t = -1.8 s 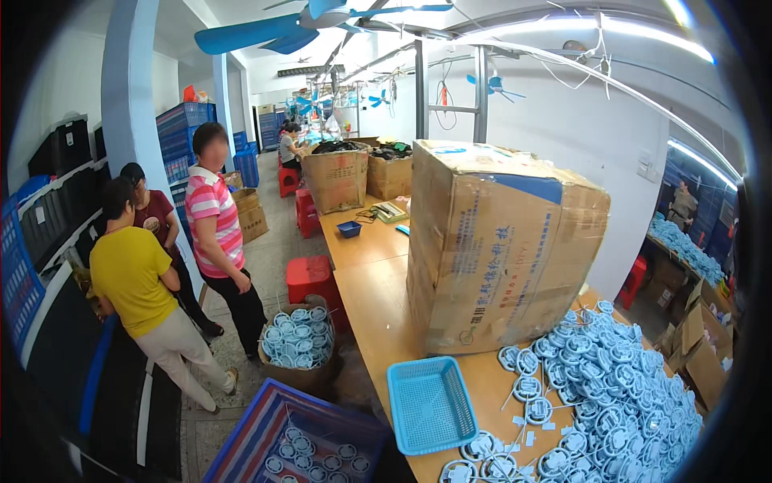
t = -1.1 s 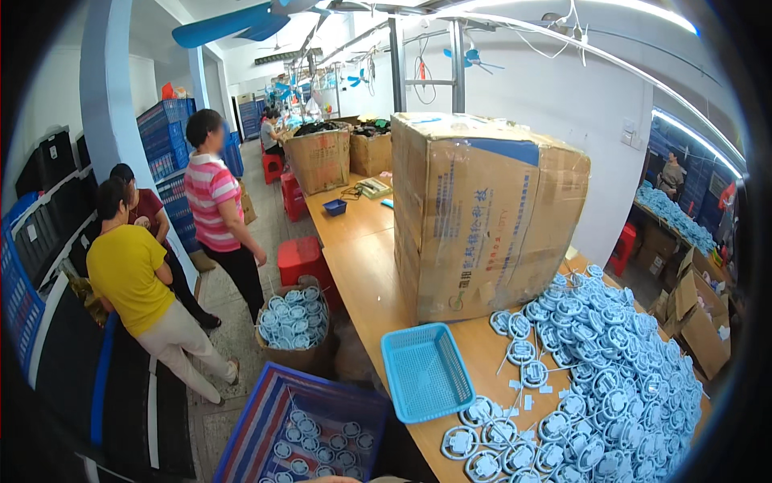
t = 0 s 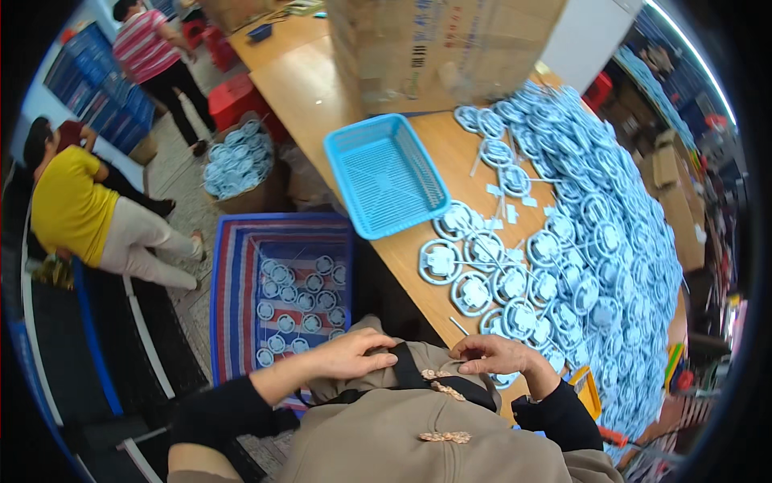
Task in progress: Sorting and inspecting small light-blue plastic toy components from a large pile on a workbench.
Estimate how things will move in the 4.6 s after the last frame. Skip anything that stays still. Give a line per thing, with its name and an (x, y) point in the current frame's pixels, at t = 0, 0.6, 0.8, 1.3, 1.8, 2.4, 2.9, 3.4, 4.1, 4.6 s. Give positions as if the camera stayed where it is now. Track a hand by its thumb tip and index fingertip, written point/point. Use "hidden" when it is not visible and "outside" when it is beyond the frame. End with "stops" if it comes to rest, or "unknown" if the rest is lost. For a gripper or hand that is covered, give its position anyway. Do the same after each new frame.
light-blue plastic wheel with stem: (496, 153) (496, 153) (496, 153) (496, 153) (496, 153) (496, 153) (487, 169) (473, 154) (502, 201) (527, 206)
left hand: (390, 361)/(394, 347) (388, 308)/(380, 307) (382, 318)/(377, 315) (380, 264)/(380, 251) (394, 245)/(391, 235) (481, 187)/(483, 175) (489, 181)/(505, 169) (479, 151)/(466, 145) (506, 208)/(496, 194) (530, 215)/(527, 188)
right hand: (461, 369)/(455, 358) (440, 330)/(440, 327) (443, 321)/(443, 318) (490, 223)/(489, 221) (480, 230)/(484, 228) (481, 224)/(488, 224) (514, 245)/(510, 246) (523, 228)/(518, 226) (509, 216)/(521, 198) (531, 223)/(528, 216)

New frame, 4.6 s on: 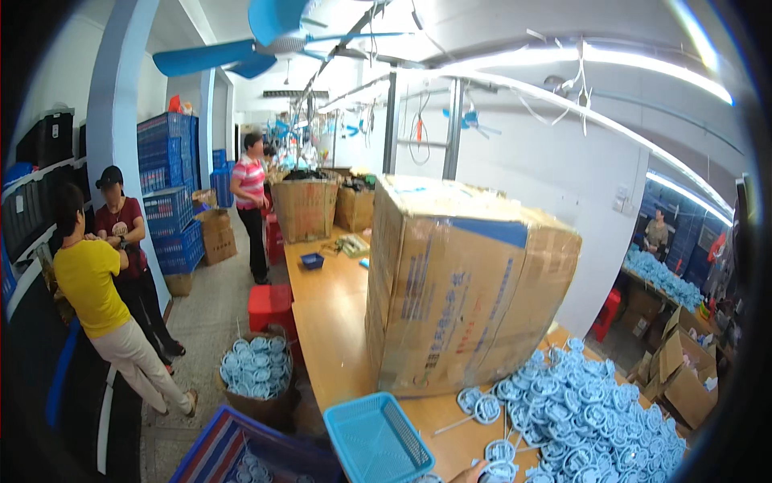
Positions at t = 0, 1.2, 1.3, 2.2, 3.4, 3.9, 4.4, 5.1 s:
light-blue plastic wheel with stem: (498, 475) hidden hidden (514, 467) (514, 467) (514, 467) (516, 466) hidden
left hand: outside/(498, 464) (370, 327)/(338, 303) (356, 301)/(321, 279) unknown
right hand: outside/(501, 478) outside outside outside outside outside (502, 473)/(508, 469) outside/(492, 481)

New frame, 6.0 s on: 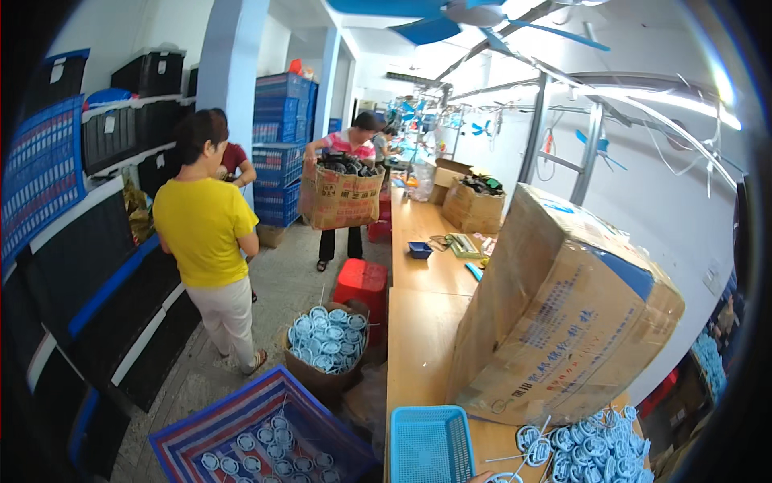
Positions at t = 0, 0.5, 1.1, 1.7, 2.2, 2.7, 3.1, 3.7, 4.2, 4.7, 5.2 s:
light-blue plastic wheel with stem: (504, 479) outside outside outside outside outside outside outside hidden hidden hidden
light-blue plastic wheel with stem: (538, 452) (538, 452) (538, 452) (538, 452) outside outside outside (467, 480) outside outside outside
left hand: outside/(505, 469) outside outside (507, 454)/(508, 443) (515, 476)/(518, 476) outside/(493, 481) outside/(462, 480) outside/(462, 475) outside outside/(472, 480) outside
right hand: outside outside outside outside outside/(526, 474) outside outside outside outside outside outside

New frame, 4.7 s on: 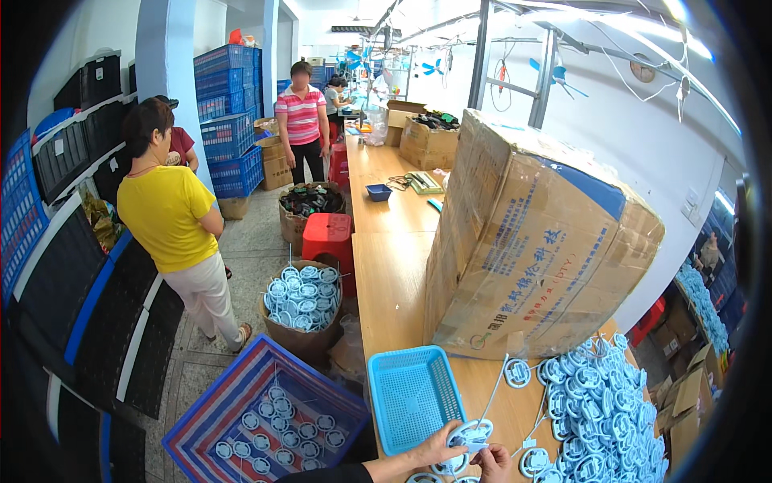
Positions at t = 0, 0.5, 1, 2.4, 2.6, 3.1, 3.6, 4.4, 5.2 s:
light-blue plastic wheel with stem: hidden hidden hidden (515, 470) (531, 466) hidden hidden hidden hidden
light-blue plastic wheel with stem: (470, 437) (476, 445) (479, 465) (569, 474) (515, 456) (478, 443) (502, 445) (499, 461) (511, 471)
left hand: (466, 447)/(466, 428) (471, 455)/(475, 436) (470, 475)/(475, 454) (505, 472)/(522, 454) (511, 462)/(517, 452) (477, 441)/(479, 442) (507, 442)/(509, 440) (500, 467)/(508, 450) (508, 406)/(511, 390)
right hand: (485, 450)/(484, 450) (487, 456)/(487, 448) (482, 476)/(486, 467) (560, 481)/(583, 469) (508, 466)/(534, 447) (525, 457)/(529, 451) (505, 455)/(509, 446) (498, 473)/(501, 462) (538, 468)/(541, 465)

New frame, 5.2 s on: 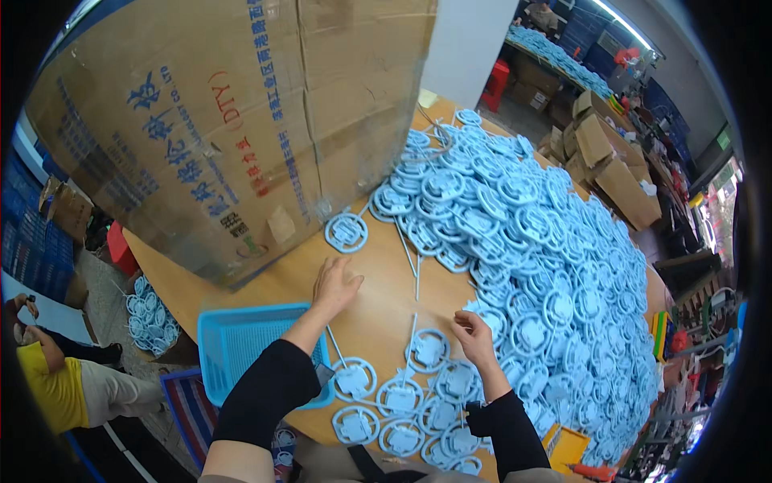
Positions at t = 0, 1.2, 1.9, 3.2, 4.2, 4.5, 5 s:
light-blue plastic wheel with stem: (346, 232) (385, 321) (359, 387) (389, 377) (540, 363) hidden hidden
left hand: (357, 279)/(347, 256) (395, 324)/(368, 283) (370, 371)/(365, 343) (390, 387)/(376, 353) (385, 417)/(388, 379) (383, 425)/(393, 389) (419, 405)/(434, 370)
right hand: (454, 323)/(456, 313) (426, 314)/(422, 306) (383, 393)/(371, 381) (412, 361)/(413, 345) (530, 372)/(526, 358) (465, 331)/(471, 317) (472, 290)/(473, 284)

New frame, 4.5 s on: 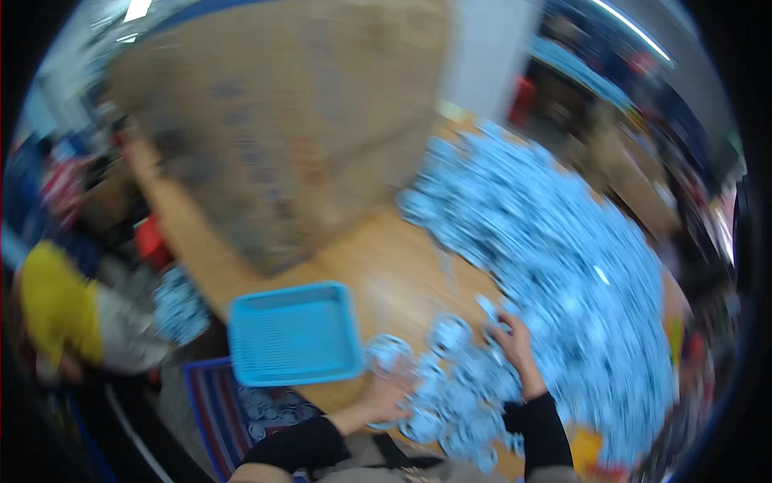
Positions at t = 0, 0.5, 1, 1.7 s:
left hand: (409, 414)/(422, 379) (445, 398)/(462, 364) (444, 398)/(460, 364) (334, 329)/(307, 300)
right hand: (494, 328)/(500, 316) (502, 293)/(503, 288) (523, 253)/(523, 248) (523, 262)/(524, 260)

